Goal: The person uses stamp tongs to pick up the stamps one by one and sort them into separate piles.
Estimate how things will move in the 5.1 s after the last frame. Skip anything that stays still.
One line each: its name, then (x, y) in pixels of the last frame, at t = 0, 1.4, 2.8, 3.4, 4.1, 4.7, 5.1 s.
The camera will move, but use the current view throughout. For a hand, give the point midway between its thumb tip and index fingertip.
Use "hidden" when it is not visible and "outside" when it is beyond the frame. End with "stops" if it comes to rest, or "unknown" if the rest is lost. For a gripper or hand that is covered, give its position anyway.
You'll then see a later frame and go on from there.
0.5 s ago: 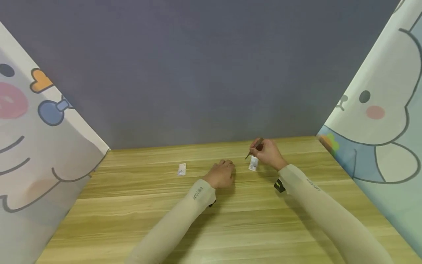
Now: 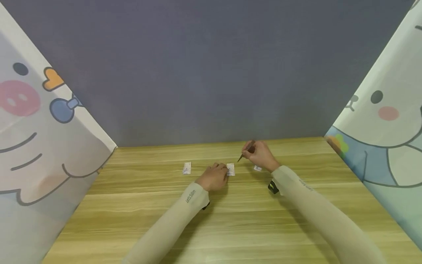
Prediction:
metal stamp tongs: (245, 152) (250, 147) (202, 150) (198, 154) (228, 149) (239, 152) (239, 153)
cream postage stamp: (231, 169) (240, 162) (194, 166) (190, 167) stops
left hand: (228, 176) (228, 175) (182, 173) (185, 181) (190, 174) (214, 178) (226, 180)
right hand: (243, 154) (248, 149) (198, 152) (195, 155) (225, 152) (236, 155) (236, 156)

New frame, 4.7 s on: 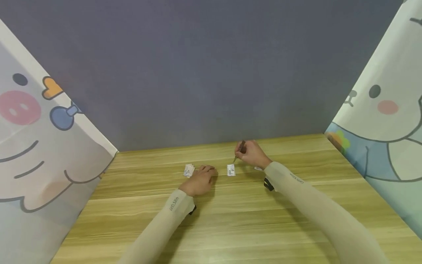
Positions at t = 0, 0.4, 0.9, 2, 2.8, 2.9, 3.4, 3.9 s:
metal stamp tongs: (239, 152) (239, 153) (237, 153) (239, 149) (260, 146) (262, 146) (268, 149) (270, 149)
white printed postage stamp: (231, 170) (231, 170) (230, 170) (232, 165) (251, 161) (254, 161) (258, 163) (259, 162)
left hand: (215, 179) (227, 180) (228, 181) (228, 182) (244, 177) (248, 177) (257, 179) (257, 181)
right hand: (236, 155) (236, 156) (234, 157) (237, 151) (258, 147) (261, 147) (267, 152) (268, 151)

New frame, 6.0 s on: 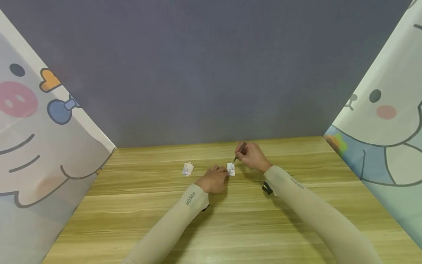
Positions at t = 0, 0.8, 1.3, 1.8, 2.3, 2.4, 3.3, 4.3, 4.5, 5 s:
metal stamp tongs: (239, 153) (250, 146) (261, 146) (269, 150) (271, 149) (272, 149) (259, 149) (242, 153) stops
white printed postage stamp: (231, 169) (240, 161) (251, 162) (259, 164) stops
left hand: (228, 181) (233, 178) (246, 176) (257, 178) (258, 181) (257, 181) (237, 174) (229, 180) stops
right hand: (236, 155) (248, 148) (259, 148) (267, 152) (269, 152) (270, 152) (258, 151) (239, 156) stops

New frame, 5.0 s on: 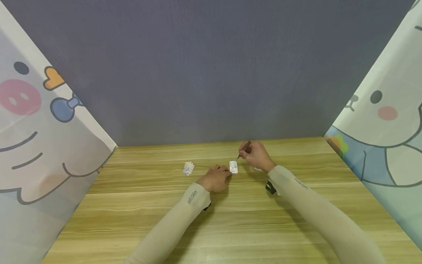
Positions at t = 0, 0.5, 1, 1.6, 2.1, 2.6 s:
metal stamp tongs: (243, 151) (246, 149) (259, 146) (272, 149) stops
white printed postage stamp: (233, 166) (236, 164) (247, 161) (260, 162) stops
left hand: (230, 180) (230, 180) (240, 174) (258, 175) (260, 179) (255, 179)
right hand: (240, 154) (244, 151) (257, 147) (270, 151) stops

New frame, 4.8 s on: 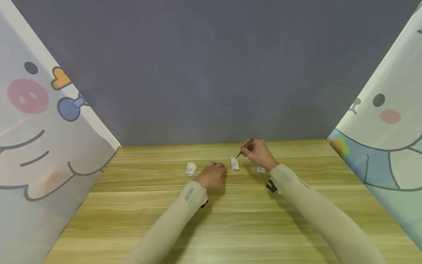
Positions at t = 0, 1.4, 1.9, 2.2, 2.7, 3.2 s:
metal stamp tongs: (244, 150) (205, 150) (200, 154) (204, 151) (225, 158) (226, 171)
cream postage stamp: (235, 164) (197, 165) (192, 167) (192, 167) hidden hidden
left hand: (225, 177) (190, 171) (190, 175) (190, 176) (198, 166) (207, 161)
right hand: (242, 151) (203, 151) (196, 155) (201, 153) (226, 159) (230, 171)

